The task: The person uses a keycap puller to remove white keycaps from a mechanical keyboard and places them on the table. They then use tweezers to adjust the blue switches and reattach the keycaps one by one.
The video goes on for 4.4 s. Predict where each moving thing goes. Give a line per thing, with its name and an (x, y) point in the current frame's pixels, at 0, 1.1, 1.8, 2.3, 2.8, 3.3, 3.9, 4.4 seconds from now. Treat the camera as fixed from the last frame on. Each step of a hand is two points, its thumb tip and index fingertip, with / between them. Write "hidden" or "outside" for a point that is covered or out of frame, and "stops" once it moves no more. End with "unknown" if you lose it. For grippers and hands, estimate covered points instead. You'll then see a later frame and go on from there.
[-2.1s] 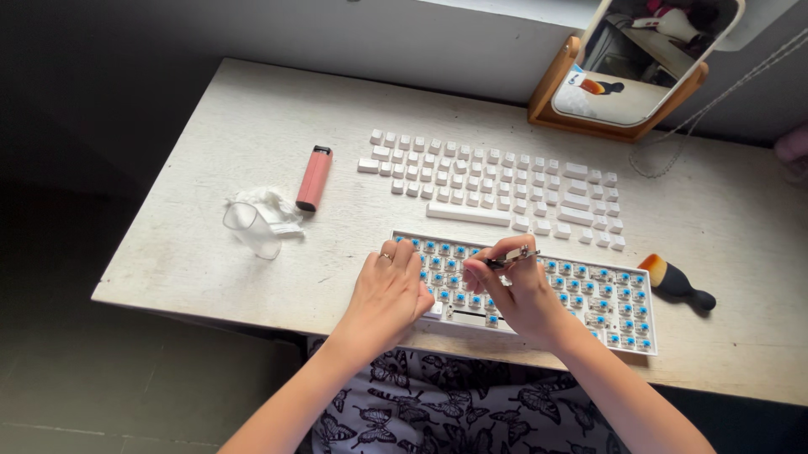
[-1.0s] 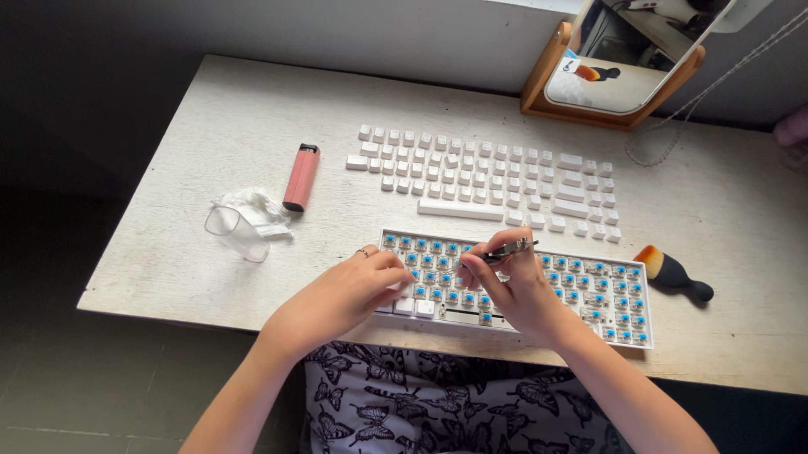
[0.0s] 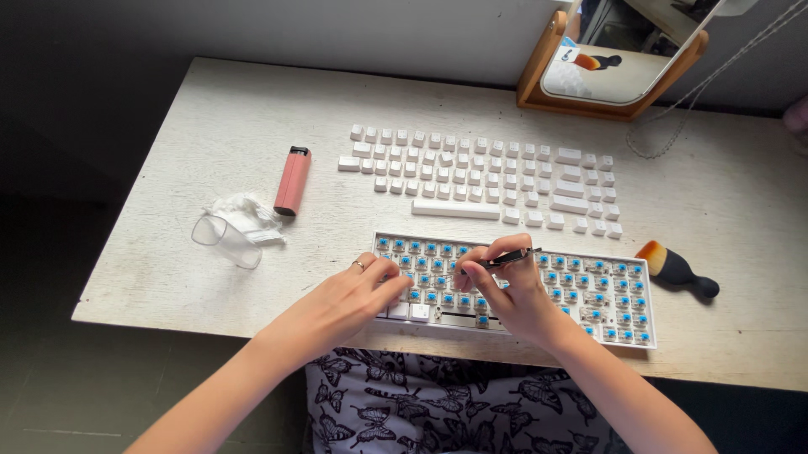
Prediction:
black wire keycap puller: (502, 259) (503, 261) (504, 266) (504, 268) (473, 284) (446, 294) (443, 268) (445, 239)
wide white keycap: hidden (350, 262) (342, 181) (355, 181) stops
left hand: (384, 302)/(403, 279) (374, 264)/(383, 249) (347, 193)/(357, 179) (389, 277)/(393, 265) (413, 322)/(403, 302) (410, 328)/(401, 303) (420, 325)/(407, 301) (420, 320)/(410, 304)
right hand: (472, 268)/(492, 258) (472, 270)/(490, 259) (473, 277)/(492, 266) (483, 272)/(492, 259) (467, 292)/(477, 275) (437, 304)/(452, 293) (430, 288)/(445, 261) (436, 243)/(435, 225)

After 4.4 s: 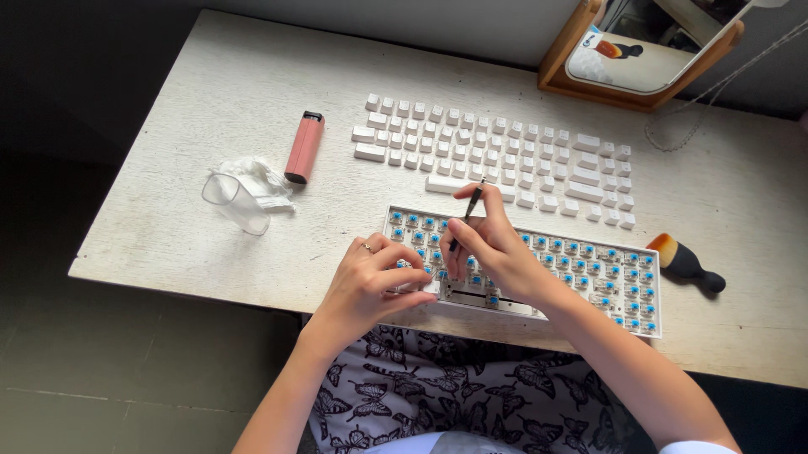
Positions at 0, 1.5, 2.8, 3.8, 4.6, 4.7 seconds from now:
black wire keycap puller: (465, 219) (443, 231) (526, 244) (460, 263) (435, 227) (436, 214)
small white keycap: (431, 286) hidden (414, 180) stops
left hand: (431, 300)/(422, 283) (442, 300)/(429, 271) (405, 185)/(405, 172) (409, 300)/(410, 266) (416, 297)/(411, 270) (417, 294)/(410, 267)
right hand: (455, 222)/(454, 204) (435, 254)/(428, 204) (519, 252)/(530, 224) (450, 277)/(487, 236) (421, 242)/(428, 224) (420, 225)/(424, 208)

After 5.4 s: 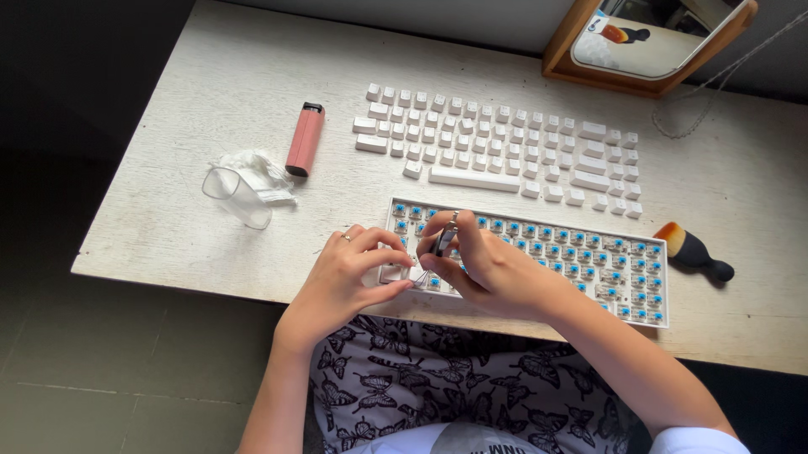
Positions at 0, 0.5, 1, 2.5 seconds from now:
black wire keycap puller: (443, 242) (506, 231) (502, 238) (413, 254)
small white keycap: (415, 274) (383, 175) (391, 171) (372, 172)
left hand: (409, 289)/(406, 268) (379, 188)/(370, 171) (382, 179)/(378, 164) (387, 297)/(385, 262)
right hand: (427, 263)/(442, 213) (497, 241)/(499, 224) (492, 250)/(496, 229) (404, 269)/(427, 225)

